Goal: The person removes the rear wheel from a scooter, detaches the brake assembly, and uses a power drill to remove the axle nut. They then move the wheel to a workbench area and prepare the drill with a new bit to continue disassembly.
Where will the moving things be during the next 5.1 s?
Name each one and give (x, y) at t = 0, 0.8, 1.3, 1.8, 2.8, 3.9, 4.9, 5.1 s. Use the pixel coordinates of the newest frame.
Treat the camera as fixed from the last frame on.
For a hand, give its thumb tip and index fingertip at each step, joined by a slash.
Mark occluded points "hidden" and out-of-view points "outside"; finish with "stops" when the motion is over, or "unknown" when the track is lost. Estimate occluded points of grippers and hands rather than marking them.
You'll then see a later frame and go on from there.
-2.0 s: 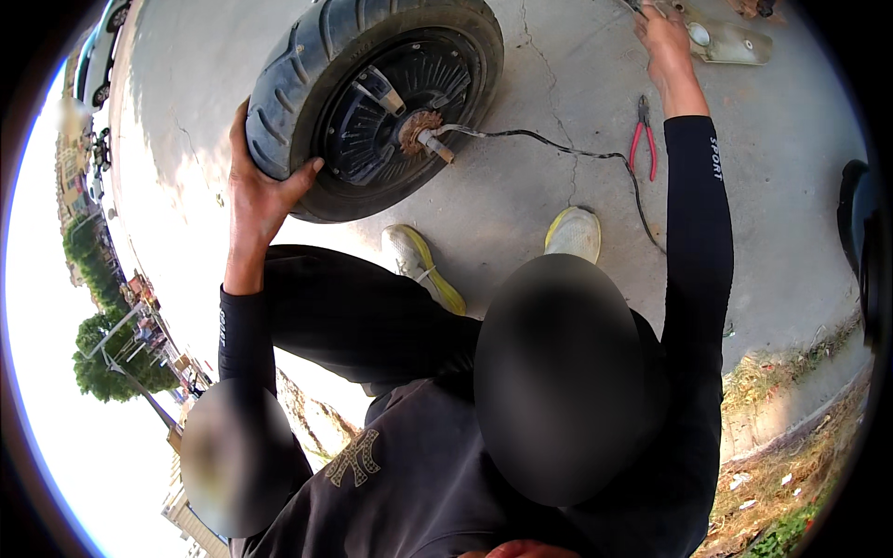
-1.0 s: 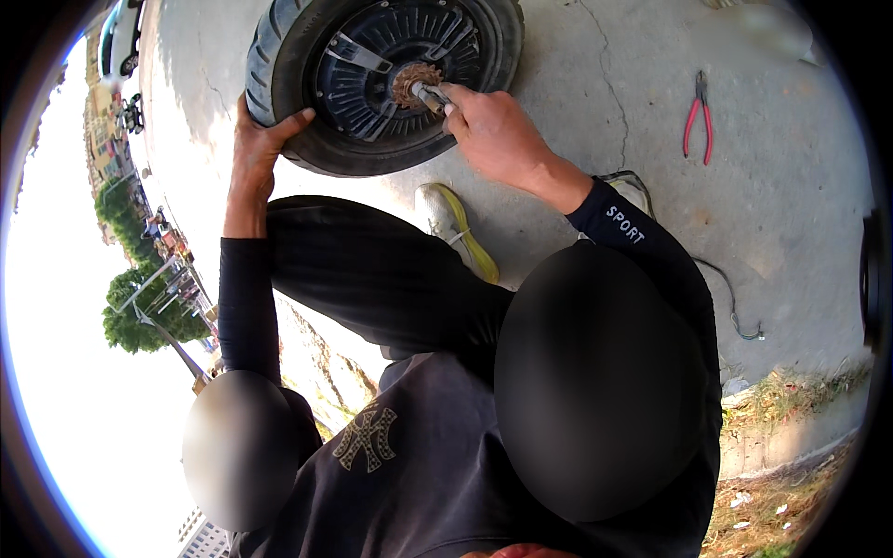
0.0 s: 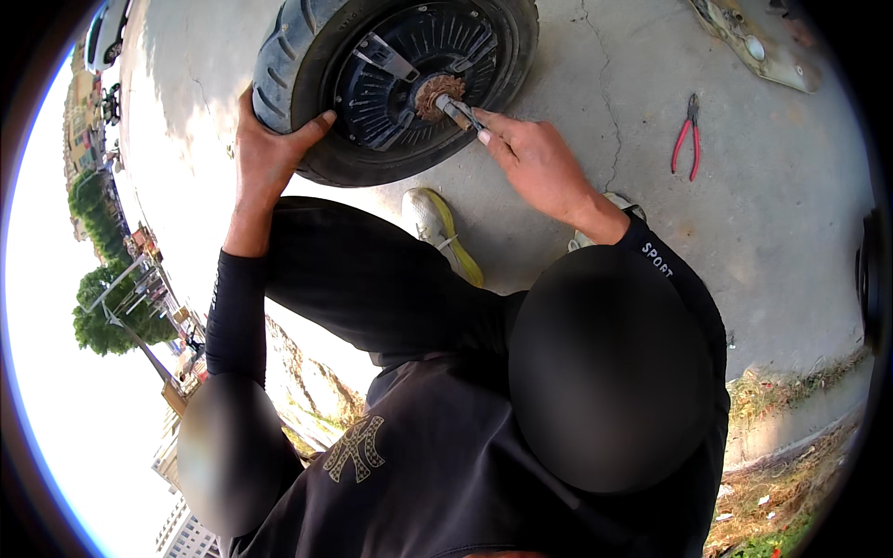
scooter wheel with hub motor and cable: (399, 75) (401, 71) (401, 67) (401, 60) (496, 101) (330, 120) (388, 132) (401, 122)
round drum brake assembly: hidden hidden hidden hidden (394, 56) (281, 93) (388, 90) (396, 82)
small dark metal ring: hidden hidden hidden hidden (326, 63) (326, 63) (378, 55) (385, 48)
left hand: (331, 111)/(269, 78) (329, 110)/(268, 74) (327, 108)/(266, 78) (331, 106)/(262, 73) (460, 205)/(380, 126) (412, 247)/(340, 181) (391, 57)/(402, 53) (389, 50)/(412, 39)
right hand: (484, 130)/(474, 106) (456, 119)/(476, 111) (465, 125)/(466, 123) (476, 129)/(479, 127) (566, 181)/(567, 179) (331, 137)/(376, 47) (408, 170)/(417, 149) (415, 174)/(429, 152)

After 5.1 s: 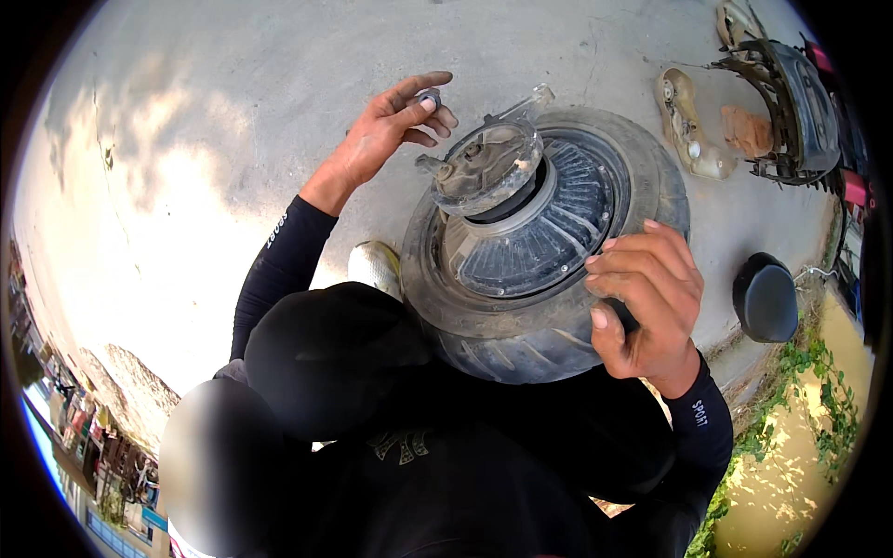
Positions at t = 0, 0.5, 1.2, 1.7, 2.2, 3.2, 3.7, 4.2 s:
scooter wheel with hub motor and cable: (544, 240) (558, 250) (547, 250) (540, 243) (536, 239) (590, 225) (591, 219) (588, 226)
round drum brake assembly: (488, 167) (495, 180) (491, 175) (399, 123) (372, 100) (428, 72) stops
small dark metal ring: (428, 98) (450, 63) hidden hidden hidden (471, 59) hidden hidden
left hand: (424, 99)/(439, 90) (445, 61)/(473, 63) (474, 206)/(461, 108) (378, 109)/(401, 74) (330, 70)/(373, 68) (453, 61)/(473, 51) (658, 77)/(650, 79) (365, 12)/(352, 7)
right hand: (585, 304)/(599, 289) (583, 298)/(599, 289) (581, 303)/(597, 292) (577, 304)/(592, 288) (582, 309)/(592, 291) (560, 310)/(581, 300) (545, 319)/(566, 302) (547, 308)/(575, 300)

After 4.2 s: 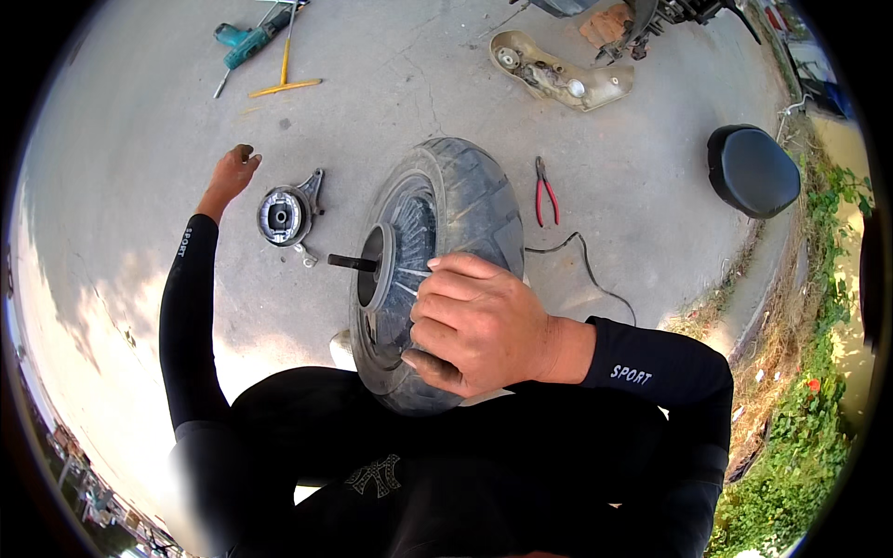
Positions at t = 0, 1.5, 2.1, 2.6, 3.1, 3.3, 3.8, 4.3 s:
scooter wheel with hub motor and cable: (435, 265) (416, 292) (421, 287) (416, 290) (432, 299) (434, 276) (403, 261) (369, 284)
left hand: (266, 148)/(258, 145) (388, 269)/(386, 249) (385, 264)/(364, 255) (184, 172)/(317, 169) (408, 398)/(364, 286) (442, 369)/(361, 265) (394, 333)/(324, 229) (332, 365)/(285, 293)
right hand: (425, 348)/(449, 333) (467, 342)/(464, 331) (469, 348)/(468, 338) (456, 351)/(458, 338) (414, 296)/(435, 294) (367, 227)/(378, 222) (493, 218)/(493, 211) (479, 235)/(482, 153)

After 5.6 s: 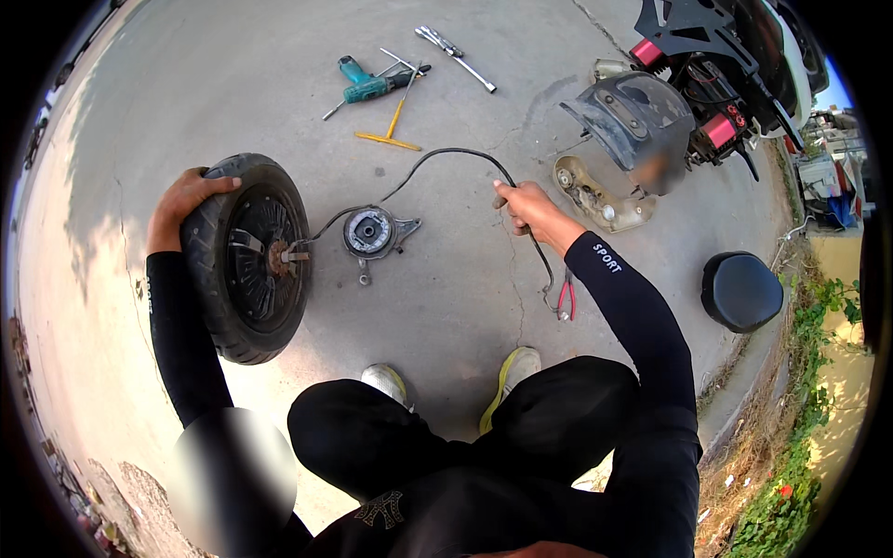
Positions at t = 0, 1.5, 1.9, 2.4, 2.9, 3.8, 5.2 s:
scooter wheel with hub motor and cable: (248, 258) (243, 236) (238, 239) (289, 275) (239, 268) hidden hidden
teal cordless drill: (371, 86) (386, 84) (348, 237) (367, 280) (280, 278) hidden hidden
left hand: (234, 184)/(219, 181) (242, 249)/(210, 253) (242, 243)/(212, 251) (292, 275)/(283, 305) (235, 256)/(253, 296) unknown
right hand: (495, 186)/(499, 211) (359, 85)/(374, 96) (328, 238)/(348, 244) (335, 276)/(353, 287) (253, 261)/(273, 280) unknown

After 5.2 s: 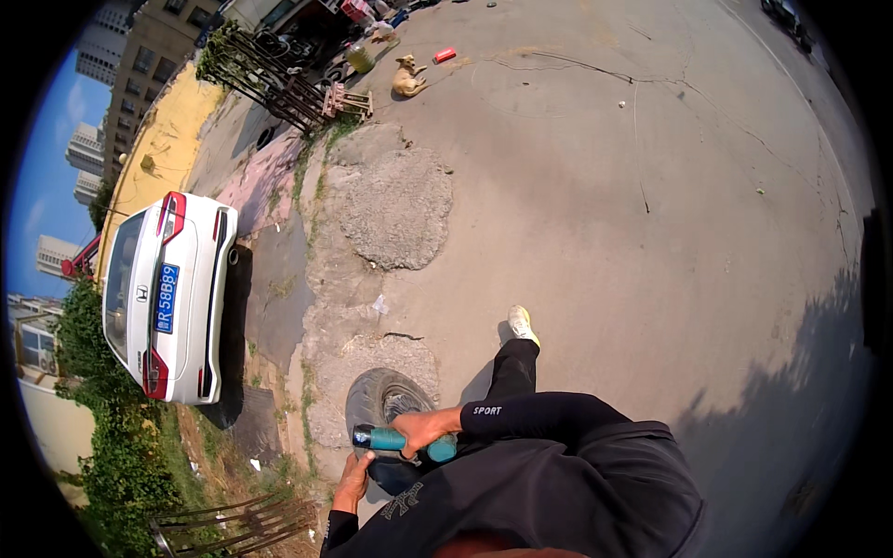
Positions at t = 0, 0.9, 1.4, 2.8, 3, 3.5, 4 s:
scooter wheel with hub motor and cable: (389, 423) (437, 54) (445, 7) outside outside outside outside
teal cordless drill: (398, 439) (445, 53) (453, 1) outside outside outside outside
left hand: (369, 452)/(376, 444) (425, 50)/(426, 69) (439, 7)/(438, 21) outside outside outside outside
right hand: (409, 453)/(408, 444) (449, 50)/(439, 56) outside/(451, 4) outside outside outside outside

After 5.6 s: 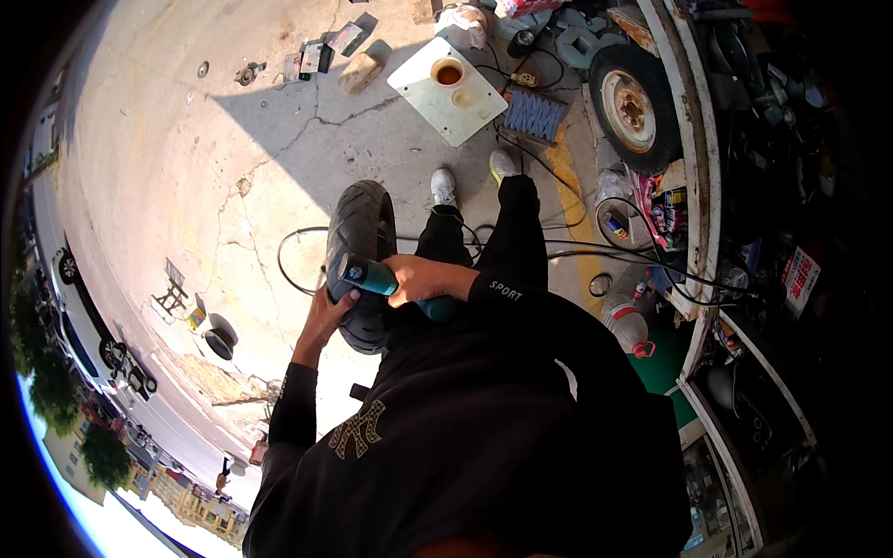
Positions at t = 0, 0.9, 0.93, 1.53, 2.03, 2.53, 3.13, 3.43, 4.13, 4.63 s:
scooter wheel with hub motor and cable: (361, 259) (427, 234) (431, 233) (409, 226) (383, 232) (378, 233) (380, 235) (387, 241) (385, 234) (389, 232)
teal cordless drill: (389, 283) (483, 253) (485, 251) (445, 233) (409, 239) (396, 141) (411, 130) stops
wooden block: (360, 73) (360, 73) (360, 73) (360, 73) (360, 73) (360, 73) (354, 81) (365, 70) (386, 168) (394, 162)
left hand: (356, 293)/(348, 281) (447, 260)/(433, 260) (449, 256)/(436, 258) (425, 237)/(415, 245) (387, 241)/(379, 253) (380, 240)/(364, 255) (387, 251)/(373, 270) (395, 260)/(381, 282) (386, 246)/(365, 260) (391, 239)/(365, 246)
right hand: (395, 304)/(384, 289) (478, 266)/(459, 247) (478, 263)/(461, 246) (440, 243)/(434, 233) (410, 248)/(402, 237) (393, 145)/(393, 132) (368, 81)/(345, 70) (363, 76)/(343, 57) (385, 173)/(368, 148) (379, 162)/(370, 141)

